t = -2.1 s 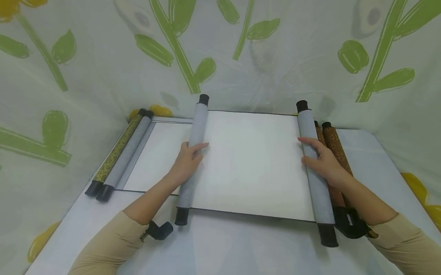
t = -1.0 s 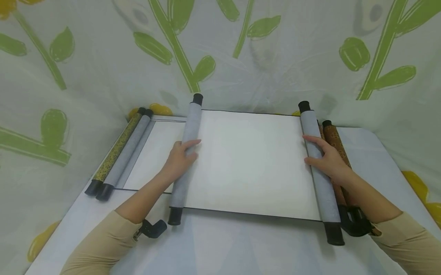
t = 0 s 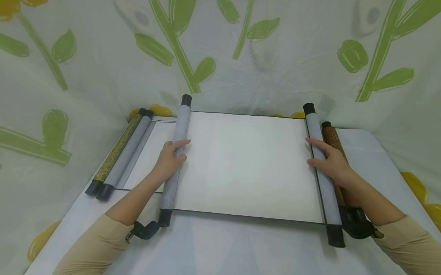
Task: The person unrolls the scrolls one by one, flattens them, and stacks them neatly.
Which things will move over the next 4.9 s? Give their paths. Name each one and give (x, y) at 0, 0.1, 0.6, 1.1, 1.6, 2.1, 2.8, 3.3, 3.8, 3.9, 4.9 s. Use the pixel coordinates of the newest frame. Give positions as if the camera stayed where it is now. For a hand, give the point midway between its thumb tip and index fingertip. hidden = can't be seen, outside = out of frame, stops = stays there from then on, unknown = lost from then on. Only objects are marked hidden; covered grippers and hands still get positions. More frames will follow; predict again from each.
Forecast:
gray scroll with white paper: (248, 164) (248, 164) (248, 164) (247, 164) (246, 164) (243, 165) (232, 161) (219, 151) (212, 152) (211, 153) (213, 159)
left hand: (184, 149) (185, 149) (185, 149) (179, 145) (178, 146) (170, 145) (159, 140) (148, 132) (143, 134) (143, 135) (143, 144)
right hand: (306, 149) (305, 150) (307, 149) (309, 148) (309, 148) (312, 148) (305, 147) (290, 138) (280, 137) (279, 139) (277, 145)

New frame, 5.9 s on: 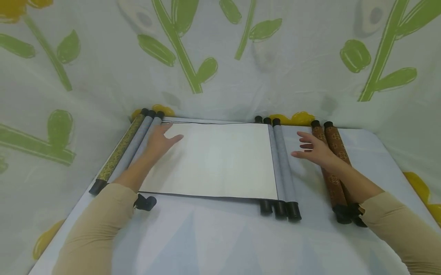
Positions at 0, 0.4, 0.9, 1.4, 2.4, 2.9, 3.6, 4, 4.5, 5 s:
brown patterned scroll with white paper: (335, 171) (335, 171) (335, 171) (335, 171) (335, 171) (335, 171) (335, 171) (331, 165) (327, 172) (324, 167)
left hand: (174, 129) (195, 133) (220, 139) (245, 146) (290, 159) (315, 159) (330, 171) (331, 175) (331, 178) (335, 179)
right hand: (294, 142) (302, 147) (319, 152) (331, 157) (335, 162) (333, 161) (333, 160) (329, 161) (325, 169) (328, 167)

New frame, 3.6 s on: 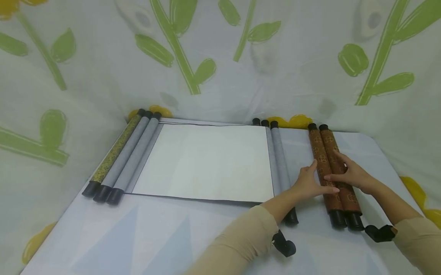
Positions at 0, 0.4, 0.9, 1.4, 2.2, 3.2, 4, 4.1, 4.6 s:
brown patterned scroll with white paper: (331, 172) (330, 172) (328, 179) (327, 177) (313, 167) (275, 163) (266, 164) (264, 163) (261, 164)
left hand: (328, 174) (329, 178) (329, 181) (333, 182) (323, 169) (284, 164) (264, 157) (263, 157) (260, 159)
right hand: (330, 163) (327, 164) (323, 172) (325, 171) (314, 157) (269, 150) (271, 148) (270, 148) (265, 152)

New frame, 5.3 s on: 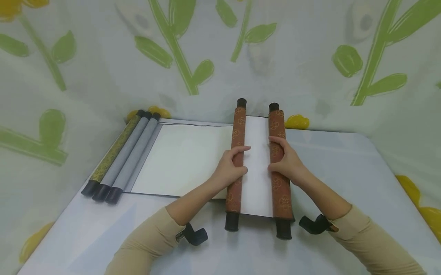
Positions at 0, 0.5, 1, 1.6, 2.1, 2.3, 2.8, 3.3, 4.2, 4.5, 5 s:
left hand: (247, 159) (241, 157) (235, 158) (234, 156) (229, 155) (227, 156) (226, 157) (219, 154) (215, 153) (217, 152) (207, 152)
right hand: (269, 153) (272, 152) (271, 153) (271, 152) (278, 149) (276, 150) (274, 151) (278, 151) (287, 148) (284, 150) (290, 148)

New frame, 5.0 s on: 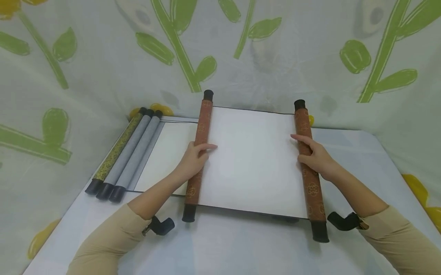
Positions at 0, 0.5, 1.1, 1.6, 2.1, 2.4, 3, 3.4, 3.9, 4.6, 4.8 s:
left hand: (210, 151) (211, 151) (203, 148) (203, 149) (192, 150) (194, 149) (186, 146) (187, 148) (180, 144) (179, 147) (178, 147)
right hand: (294, 147) (291, 148) (298, 147) (296, 148) (304, 145) (302, 146) (311, 148) (307, 148) (314, 146) (311, 148) (310, 150)

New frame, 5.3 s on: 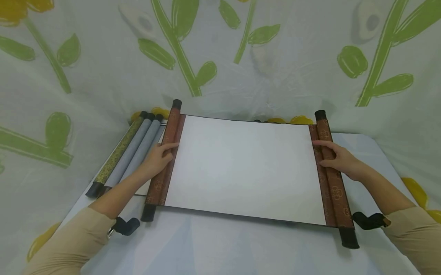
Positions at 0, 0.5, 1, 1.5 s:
brown patterned scroll with white paper: (245, 169) (243, 169) (238, 163) (227, 162)
left hand: (172, 148) (172, 149) (164, 145) (157, 143)
right hand: (315, 152) (314, 152) (311, 149) (295, 147)

